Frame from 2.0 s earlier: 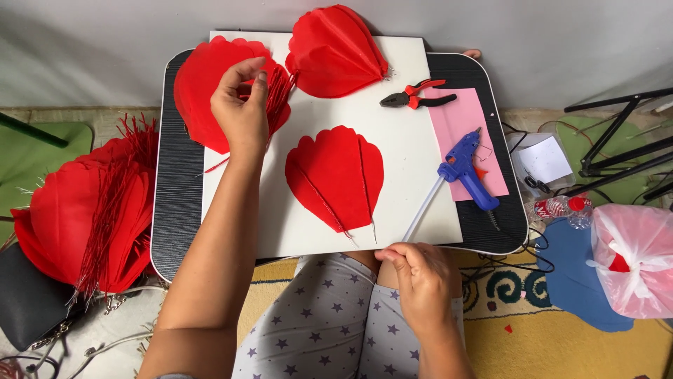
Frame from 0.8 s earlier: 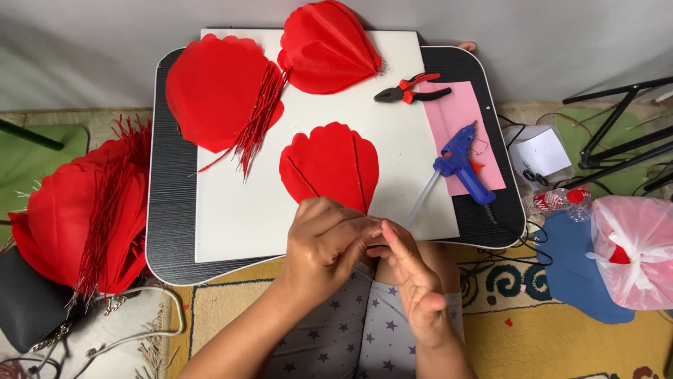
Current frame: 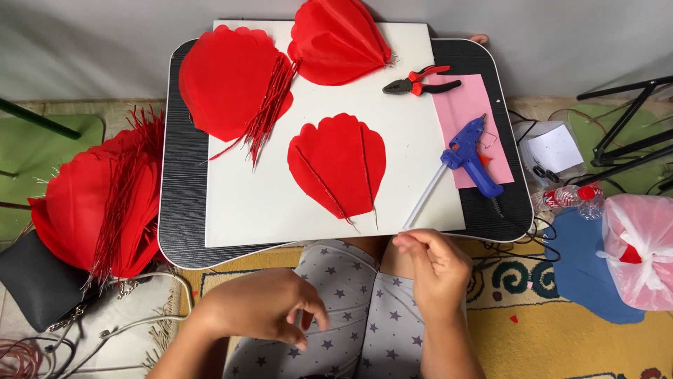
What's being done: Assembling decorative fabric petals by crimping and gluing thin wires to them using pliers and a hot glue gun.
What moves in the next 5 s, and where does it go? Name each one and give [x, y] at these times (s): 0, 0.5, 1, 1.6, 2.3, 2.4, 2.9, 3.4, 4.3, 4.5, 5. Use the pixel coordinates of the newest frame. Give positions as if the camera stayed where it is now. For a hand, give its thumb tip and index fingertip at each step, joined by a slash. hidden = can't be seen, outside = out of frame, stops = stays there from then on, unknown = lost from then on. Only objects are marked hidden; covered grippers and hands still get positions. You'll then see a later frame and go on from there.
left hand: [304, 351]/[318, 333] [328, 116]/[338, 111] [348, 148]/[353, 128] [347, 161]/[358, 134] [345, 159]/[353, 139] stops
right hand: [406, 238]/[401, 237] [372, 223]/[377, 217] [371, 220]/[372, 212] [374, 218]/[370, 210] [373, 213]/[370, 203] [373, 214]/[370, 203] [374, 216]/[371, 203] [370, 216]/[368, 203] [374, 213]/[373, 200] [394, 205]/[389, 195] [444, 179]/[440, 170]

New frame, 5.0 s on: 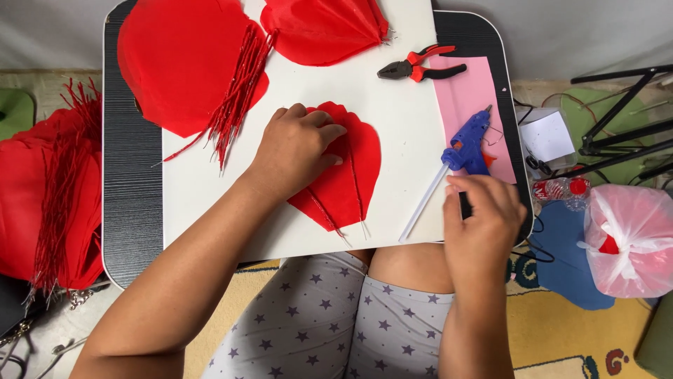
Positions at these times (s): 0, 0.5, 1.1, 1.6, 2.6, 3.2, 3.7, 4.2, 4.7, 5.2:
blue hot glue gun: [469, 146] [470, 145] [520, 170] [426, 151] [417, 139] [415, 137] [413, 135] [411, 136] [419, 137] [426, 136]
left hand: [331, 160]/[339, 135] [333, 154]/[343, 135] [344, 175]/[340, 135] [340, 174]/[342, 138] [344, 169]/[345, 136] [343, 169]/[343, 137] [343, 170]/[343, 139] [342, 170]/[343, 134] [324, 156]/[332, 129] [319, 134]/[335, 121]
right hand: [452, 191]/[448, 182] [480, 179]/[496, 144] [500, 189]/[546, 156] [425, 177]/[399, 162] [409, 153]/[392, 153] [412, 152]/[393, 151] [404, 149]/[393, 145] [405, 148]/[391, 147] [413, 152]/[393, 153] [418, 151]/[399, 153]

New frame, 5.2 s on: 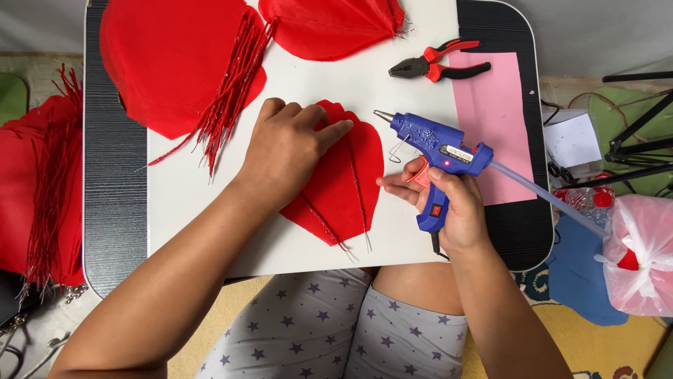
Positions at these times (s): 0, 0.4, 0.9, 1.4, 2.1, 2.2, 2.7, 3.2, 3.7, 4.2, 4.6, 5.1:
blue hot glue gun: [441, 148] [434, 147] [432, 149] [432, 148] [431, 148] [432, 148] [430, 151] [425, 152] [425, 156] [431, 152] [426, 144] [426, 145]
left hand: [319, 142]/[337, 127] [325, 139]/[339, 133] [331, 133]/[337, 130] [351, 165]/[359, 167] [345, 168]/[360, 164] [332, 143]/[342, 144] [328, 153]/[332, 137] [328, 144]/[331, 132] [327, 155]/[335, 135] [334, 159]/[348, 154] [336, 159]/[348, 156] [342, 167]/[348, 161]
right hand: [430, 168]/[408, 167] [425, 166]/[405, 167] [423, 168]/[406, 164] [424, 168]/[405, 167] [424, 167]/[405, 167] [424, 169]/[404, 169] [421, 176]/[401, 173] [416, 175]/[399, 173] [417, 178]/[399, 176] [421, 172]/[403, 172] [417, 164]/[398, 163] [416, 163]/[399, 162]

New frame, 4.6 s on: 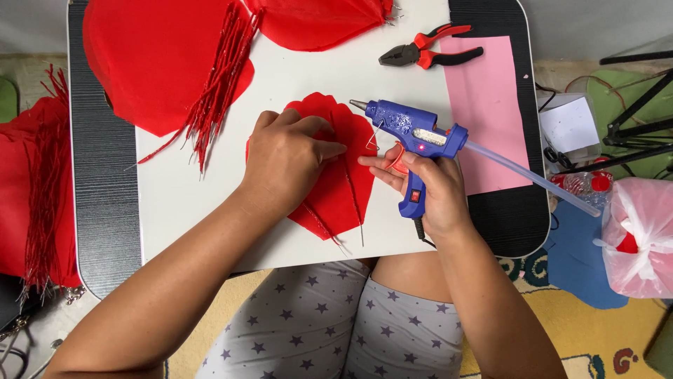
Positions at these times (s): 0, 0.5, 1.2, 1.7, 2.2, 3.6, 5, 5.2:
blue hot glue gun: [416, 133] [416, 134] [415, 136] [405, 142] [399, 137] stops
left hand: [327, 151]/[339, 148] [333, 159]/[339, 153] [329, 154]/[337, 139] [330, 155]/[328, 140] [331, 156]/[328, 146] stops
right hand: [407, 154]/[389, 153] [407, 153]/[390, 152] [407, 155]/[391, 154] [394, 162]/[378, 164] [388, 158]/[373, 161] [387, 157]/[373, 160] [383, 156]/[376, 177] [385, 162]/[378, 179]

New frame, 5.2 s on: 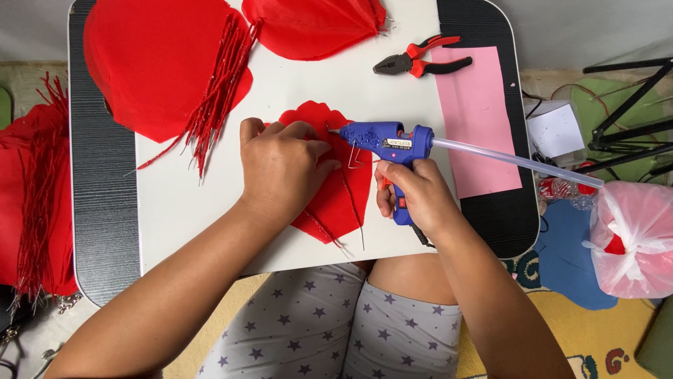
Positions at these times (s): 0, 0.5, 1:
right hand: [381, 166]/[374, 182] [381, 165]/[376, 186] [383, 170]/[387, 198]

